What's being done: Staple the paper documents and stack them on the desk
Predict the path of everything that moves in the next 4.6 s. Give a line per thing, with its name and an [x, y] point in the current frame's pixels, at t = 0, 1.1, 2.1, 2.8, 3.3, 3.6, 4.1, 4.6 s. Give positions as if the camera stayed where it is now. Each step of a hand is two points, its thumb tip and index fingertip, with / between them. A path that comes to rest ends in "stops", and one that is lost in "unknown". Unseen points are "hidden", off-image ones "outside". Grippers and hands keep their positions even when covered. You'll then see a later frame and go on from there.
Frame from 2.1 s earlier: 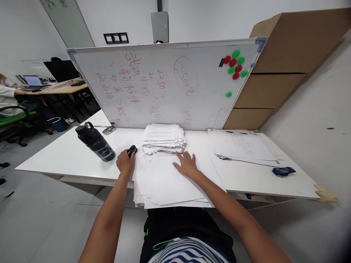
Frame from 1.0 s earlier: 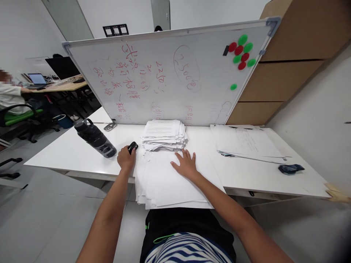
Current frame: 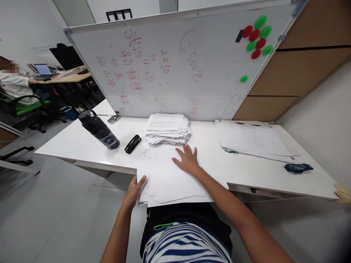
thick stack of white paper: [178, 175] [178, 176] [174, 174] [184, 142] [185, 145] [186, 149] [183, 171] [185, 171]
left hand: [145, 175]/[145, 174] [147, 175]/[145, 173] [149, 174]/[149, 171] [158, 146]/[154, 140] [164, 151]/[160, 145] [163, 154]/[158, 151] [163, 164]/[151, 154] [174, 159]/[169, 148]
right hand: [173, 158]/[177, 149] [207, 162]/[211, 157] [207, 153]/[204, 148] [211, 143]/[210, 136] [205, 150]/[206, 145] [209, 155]/[209, 150] [210, 167]/[212, 158] [199, 158]/[201, 148]

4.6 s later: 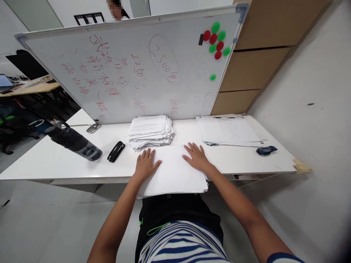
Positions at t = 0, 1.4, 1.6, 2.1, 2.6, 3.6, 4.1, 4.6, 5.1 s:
paper document with lines of text: [229, 131] [229, 131] [229, 131] [229, 131] [229, 131] [231, 129] [232, 128] [206, 147] [166, 176]
left hand: [160, 161]/[155, 151] [173, 186]/[182, 172] [173, 184]/[183, 172] [179, 193]/[184, 178] [170, 197]/[176, 188] [138, 164]/[136, 159] [138, 164]/[137, 160] [138, 173]/[143, 165] [158, 181]/[158, 176]

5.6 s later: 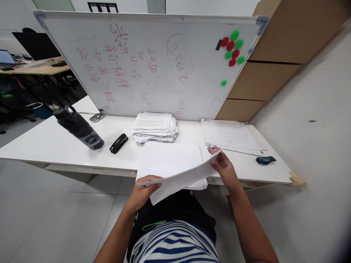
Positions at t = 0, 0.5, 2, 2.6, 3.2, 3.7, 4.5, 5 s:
black stapler: [118, 143] [118, 143] [123, 147] [123, 154] [126, 154] stops
paper document with lines of text: [181, 178] [176, 147] [162, 167] [162, 166] [159, 168] [161, 169] [177, 157] [175, 162]
left hand: [160, 183]/[160, 181] [158, 158]/[156, 153] [127, 147]/[121, 145] [126, 155]/[122, 152] [131, 139]/[129, 147] [133, 141]/[130, 150] [121, 148]/[122, 154] [121, 148]/[122, 154]
right hand: [211, 160]/[214, 147] [199, 158]/[197, 155] [180, 158]/[178, 155] [180, 158]/[178, 156] [178, 158]/[175, 159] [178, 161]/[176, 160] [201, 150]/[198, 151] [201, 157]/[199, 158]

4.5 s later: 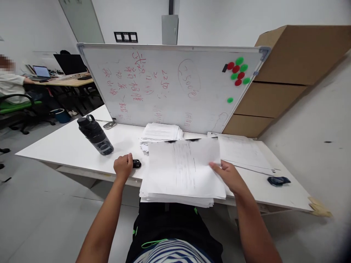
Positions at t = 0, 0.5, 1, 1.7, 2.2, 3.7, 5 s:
paper document with printed table: [241, 151] [241, 151] [241, 151] [241, 151] [241, 151] [180, 184] [181, 158]
left hand: [129, 156]/[129, 162] [129, 155]/[129, 162] [129, 155]/[128, 160] [129, 154]/[128, 160] [129, 155]/[128, 160] [158, 188]/[159, 186] [154, 168]/[153, 165]
right hand: [207, 164]/[204, 165] [207, 171]/[205, 172] [218, 157]/[222, 152] [215, 157]/[218, 152] [219, 156]/[216, 155] [163, 224]/[159, 224] [203, 170]/[200, 166]

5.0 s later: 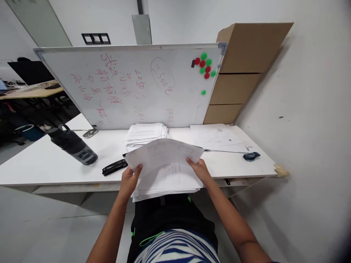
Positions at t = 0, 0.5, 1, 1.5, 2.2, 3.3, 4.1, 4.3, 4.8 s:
paper document with printed table: [164, 153] [167, 174] [168, 179] [171, 175] [158, 176] [152, 174] stops
left hand: [142, 168]/[141, 165] [138, 174]/[132, 166] [140, 180]/[135, 172] [123, 167]/[116, 162] [123, 171]/[119, 168] [123, 153]/[123, 160] [130, 157]/[128, 163] [130, 156]/[127, 162] [114, 153]/[116, 161]
right hand: [187, 161]/[185, 158] [193, 166]/[191, 162] [189, 173]/[189, 170] [189, 168]/[189, 166] [172, 166]/[174, 166] [171, 162]/[173, 164] stops

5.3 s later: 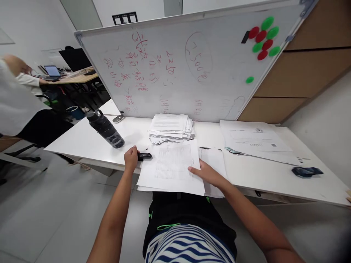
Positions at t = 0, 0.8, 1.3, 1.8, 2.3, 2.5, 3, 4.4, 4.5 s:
paper document with printed table: [173, 167] [192, 163] [196, 165] [191, 173] [184, 172] [184, 173] [185, 170] stops
right hand: [189, 168]/[187, 159] [215, 161]/[213, 159] [218, 164]/[217, 161] [220, 168]/[226, 158] [215, 164]/[221, 161] [214, 163]/[220, 161] [220, 159]/[223, 160] [234, 145]/[241, 140] [232, 145]/[241, 140]

